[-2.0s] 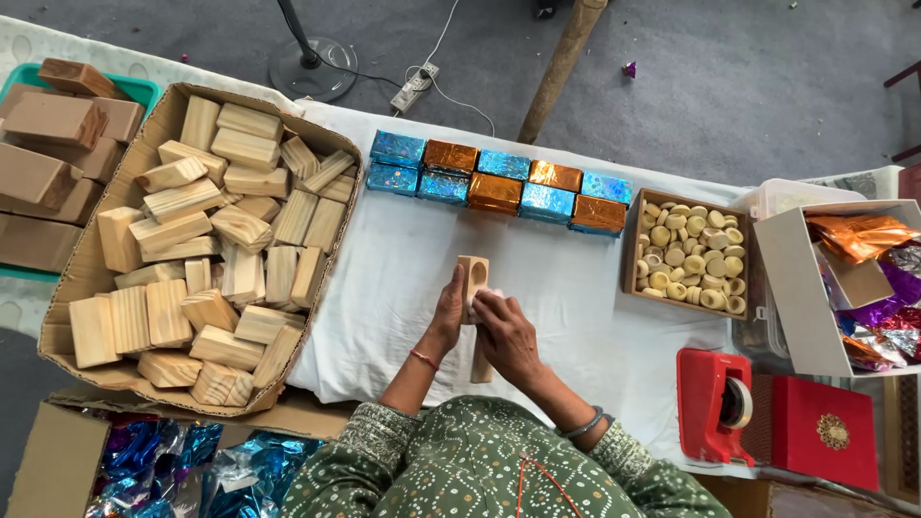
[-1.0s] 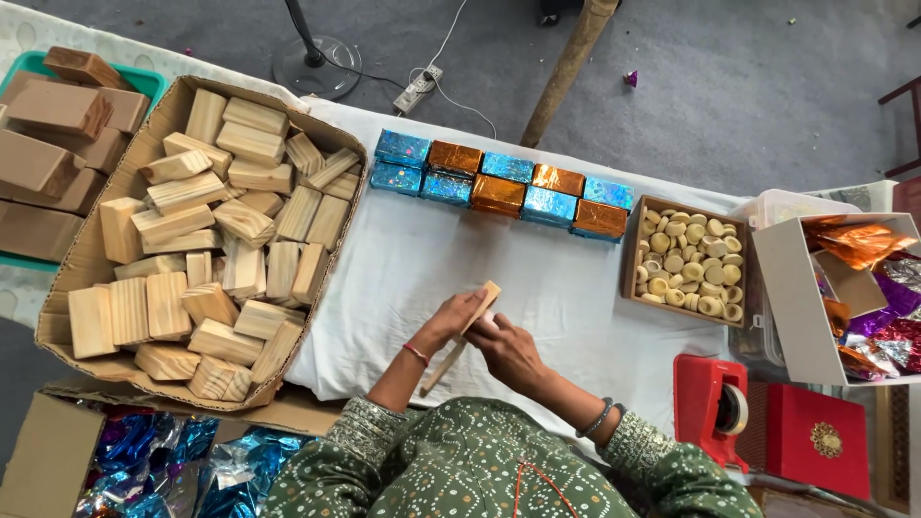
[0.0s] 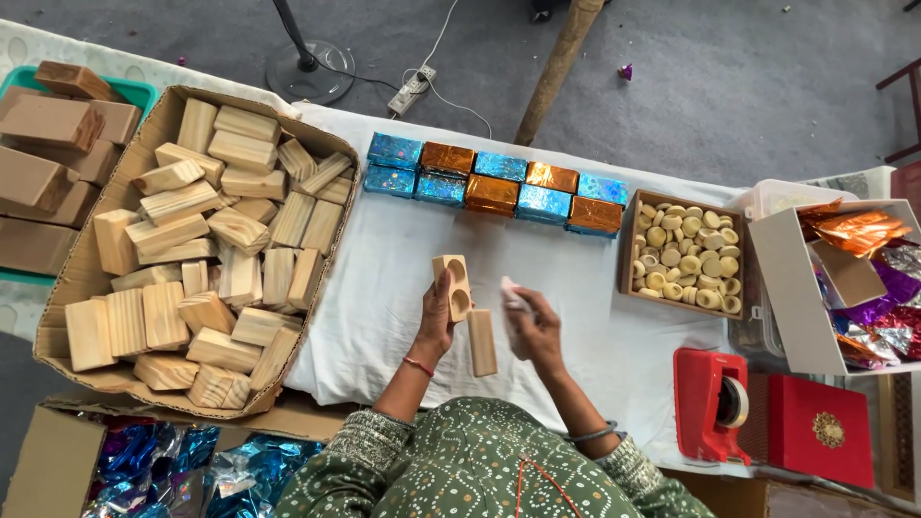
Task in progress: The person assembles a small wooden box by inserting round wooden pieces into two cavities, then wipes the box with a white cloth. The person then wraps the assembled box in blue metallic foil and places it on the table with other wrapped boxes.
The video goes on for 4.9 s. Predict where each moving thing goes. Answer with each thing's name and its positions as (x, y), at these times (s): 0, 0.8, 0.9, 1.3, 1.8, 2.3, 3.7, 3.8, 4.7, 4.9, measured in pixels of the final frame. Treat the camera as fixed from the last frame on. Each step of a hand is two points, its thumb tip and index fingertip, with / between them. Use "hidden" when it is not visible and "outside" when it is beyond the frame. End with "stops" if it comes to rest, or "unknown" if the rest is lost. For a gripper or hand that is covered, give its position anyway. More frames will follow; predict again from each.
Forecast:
two-cavity wooden box with swivel lid: (455, 288) (470, 308) (472, 307) (448, 290) (482, 308) (484, 299) (451, 287) (455, 285) (484, 292) (488, 299)
small white cloth: (514, 298) (498, 330) (504, 334) (505, 313) (507, 283) (505, 314) (495, 351) (499, 373) (494, 309) (500, 298)
left hand: (445, 271)/(460, 275) (469, 291)/(476, 292) (469, 290)/(475, 290) (435, 271)/(451, 272) (472, 282)/(499, 284) (479, 281)/(488, 259) (437, 276)/(448, 274) (445, 278)/(441, 271) (472, 308)/(480, 304) (475, 311)/(480, 308)
right hand: (513, 309)/(513, 291) (492, 327)/(490, 329) (493, 327)/(489, 337) (513, 370)/(511, 370) (491, 308)/(492, 291) (502, 292)/(500, 282) (480, 357)/(474, 343) (493, 341)/(488, 329) (493, 322)/(493, 308) (496, 316)/(497, 301)

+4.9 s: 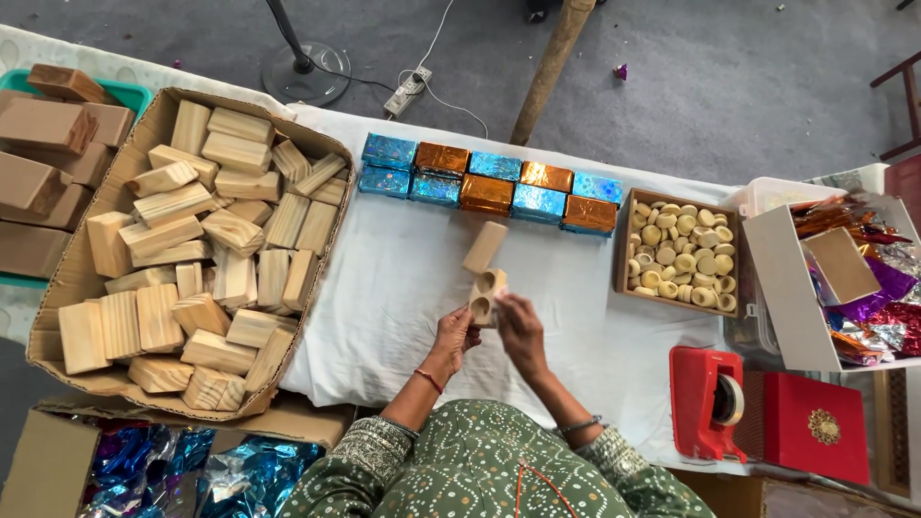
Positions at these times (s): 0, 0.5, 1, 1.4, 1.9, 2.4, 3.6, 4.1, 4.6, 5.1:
two-cavity wooden box with swivel lid: (486, 296) (492, 306) (463, 292) (467, 303) (464, 307) (464, 308) (484, 307) (483, 306) (461, 309) (471, 310)
small white cloth: (498, 295) (520, 308) (477, 334) (497, 292) (486, 292) hidden (458, 311) (459, 307) (460, 316) (482, 284)
left hand: (473, 309)/(478, 305) (474, 311)/(483, 313) (450, 295)/(450, 300) (458, 306)/(447, 289) (463, 326)/(449, 301) (460, 329)/(449, 300) stops
right hand: (495, 313)/(495, 298) (512, 289)/(503, 283) (477, 355)/(472, 339) (493, 304)/(499, 291) (486, 311)/(475, 296) (472, 315)/(476, 301) (458, 320)/(460, 316) (452, 316)/(461, 305) (464, 323)/(464, 316) (482, 300)/(482, 287)

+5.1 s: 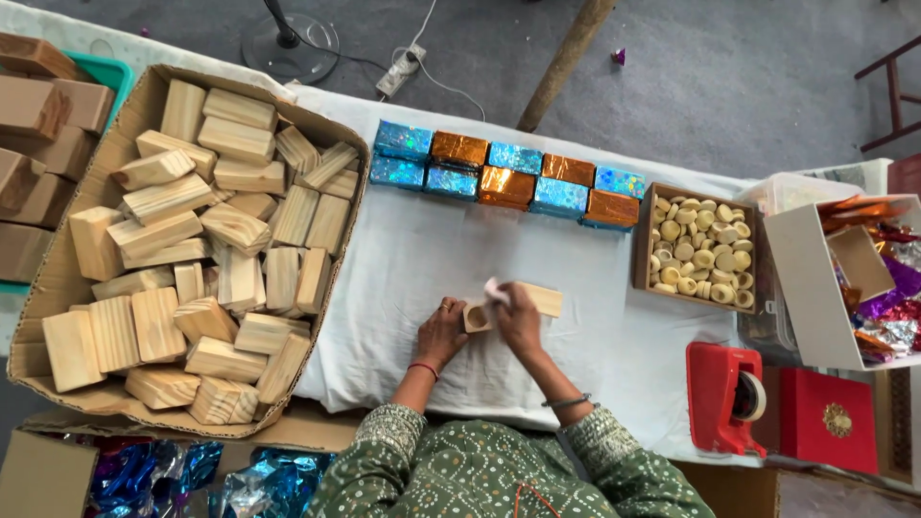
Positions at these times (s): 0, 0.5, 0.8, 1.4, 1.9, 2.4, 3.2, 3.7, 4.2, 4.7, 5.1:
two-cavity wooden box with swivel lid: (482, 317) (488, 315) (481, 317) (480, 316) (487, 314) (484, 315) (492, 313) (476, 321) (474, 320) (475, 322) (501, 312)
small white cloth: (495, 291) (503, 325) (493, 313) (510, 305) (525, 299) (511, 295) (471, 321) (480, 311) (475, 306) (480, 313) (469, 318)
right hand: (496, 307)/(494, 293) (505, 345)/(500, 330) (491, 319)/(496, 308) (492, 319)/(496, 314) (523, 313)/(524, 295) (505, 309)/(511, 291) (469, 334)/(474, 317) (482, 325)/(483, 306) (482, 319)/(484, 304) (479, 327)/(485, 307) (475, 327)/(478, 316)

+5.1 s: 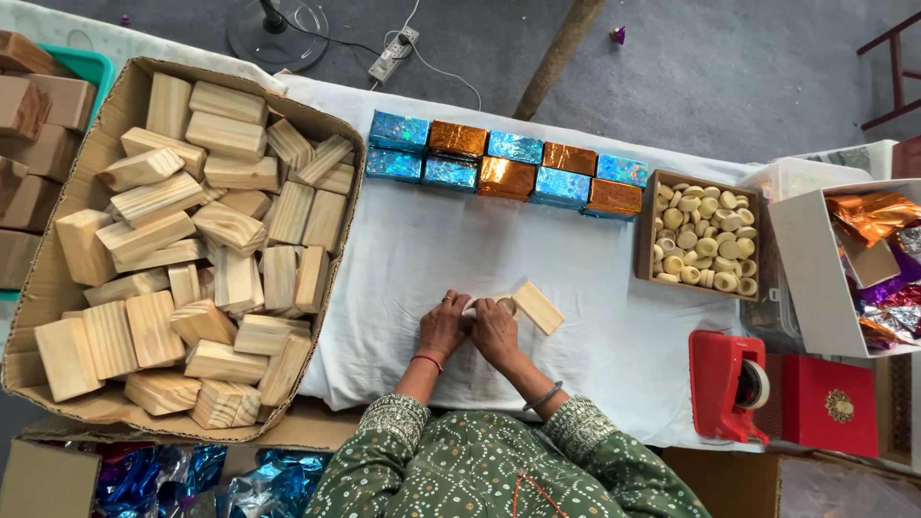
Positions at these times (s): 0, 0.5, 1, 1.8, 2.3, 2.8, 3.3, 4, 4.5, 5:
two-cavity wooden box with swivel lid: (501, 305) (491, 308) (492, 308) (481, 313) (488, 313) (492, 311) (484, 312) (483, 311) (479, 311) (474, 309)
small white cloth: (469, 312) (529, 297) (537, 304) (481, 322) (513, 334) (555, 309) (498, 312) (500, 306) (488, 315) (477, 311)
right hand: (475, 320)/(478, 310) (534, 314)/(529, 293) (538, 323)/(541, 303) (492, 335)/(485, 321) (514, 352)/(515, 331) (561, 333)/(552, 303) (502, 327)/(498, 307) (507, 326)/(501, 311) (492, 331)/(493, 309) (485, 324)/(482, 312)

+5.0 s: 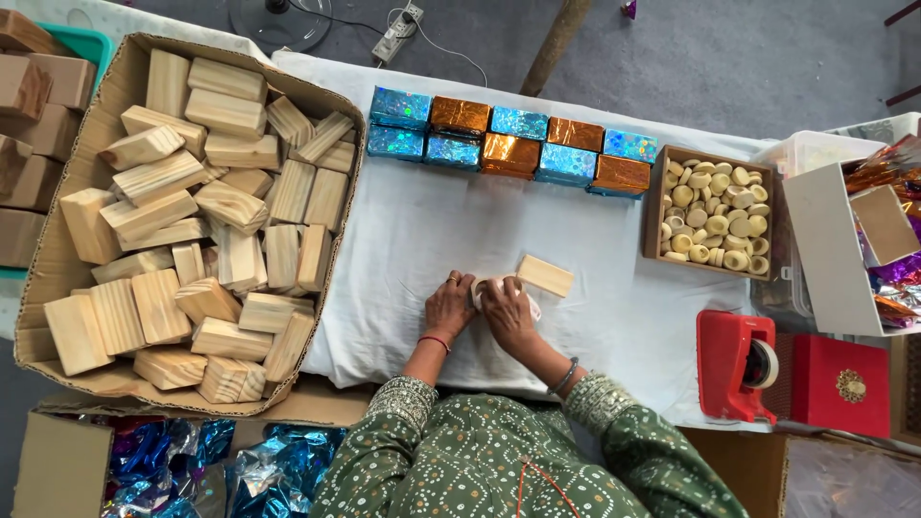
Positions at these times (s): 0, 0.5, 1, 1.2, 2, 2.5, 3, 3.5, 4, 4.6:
two-cavity wooden box with swivel lid: (481, 289) (497, 290) (498, 292) (497, 291) (492, 290) (497, 287) (498, 283) (498, 280) (487, 262) (487, 262)
small white cloth: (484, 291) (497, 307) (520, 310) (518, 327) (506, 290) (540, 281) (585, 282) (616, 302) (648, 302) (670, 242)
left hand: (472, 307)/(471, 279) (479, 309)/(472, 280) (481, 312)/(474, 281) (483, 312)/(473, 281) (477, 310)/(473, 278) (482, 308)/(472, 277) (477, 304)/(474, 272) (482, 299)/(473, 269) (477, 289)/(460, 253) (497, 314)/(494, 299)
right hand: (491, 304)/(488, 292) (507, 326)/(492, 306) (517, 317)/(528, 294) (523, 341)/(525, 323) (519, 305)/(510, 296) (543, 295)/(544, 274) (588, 298)/(592, 277) (620, 315)/(622, 294) (649, 313)/(650, 298) (668, 243)/(676, 234)

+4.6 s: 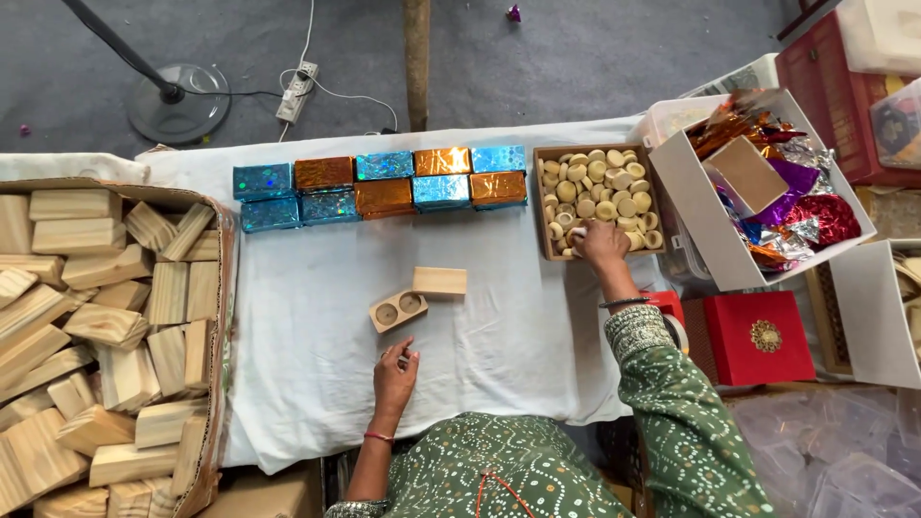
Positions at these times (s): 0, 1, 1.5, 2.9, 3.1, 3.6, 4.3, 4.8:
small white cloth: (576, 235) (568, 224) (469, 332) (474, 348) (485, 349) (455, 349) (465, 378) (460, 359)
left hand: (418, 352)/(413, 338) (422, 358)/(418, 346) (443, 317)/(468, 333) (440, 336)/(464, 333) (425, 328)/(449, 318) (434, 333)/(453, 319) (443, 344)/(443, 315) (436, 332)/(457, 334)
right hand: (573, 236)/(579, 225) (563, 235)/(579, 223) (462, 341)/(459, 312) (468, 343)/(465, 327) (481, 335)/(487, 318) (454, 357)/(455, 333) (455, 346)/(453, 334) (461, 350)/(450, 337)

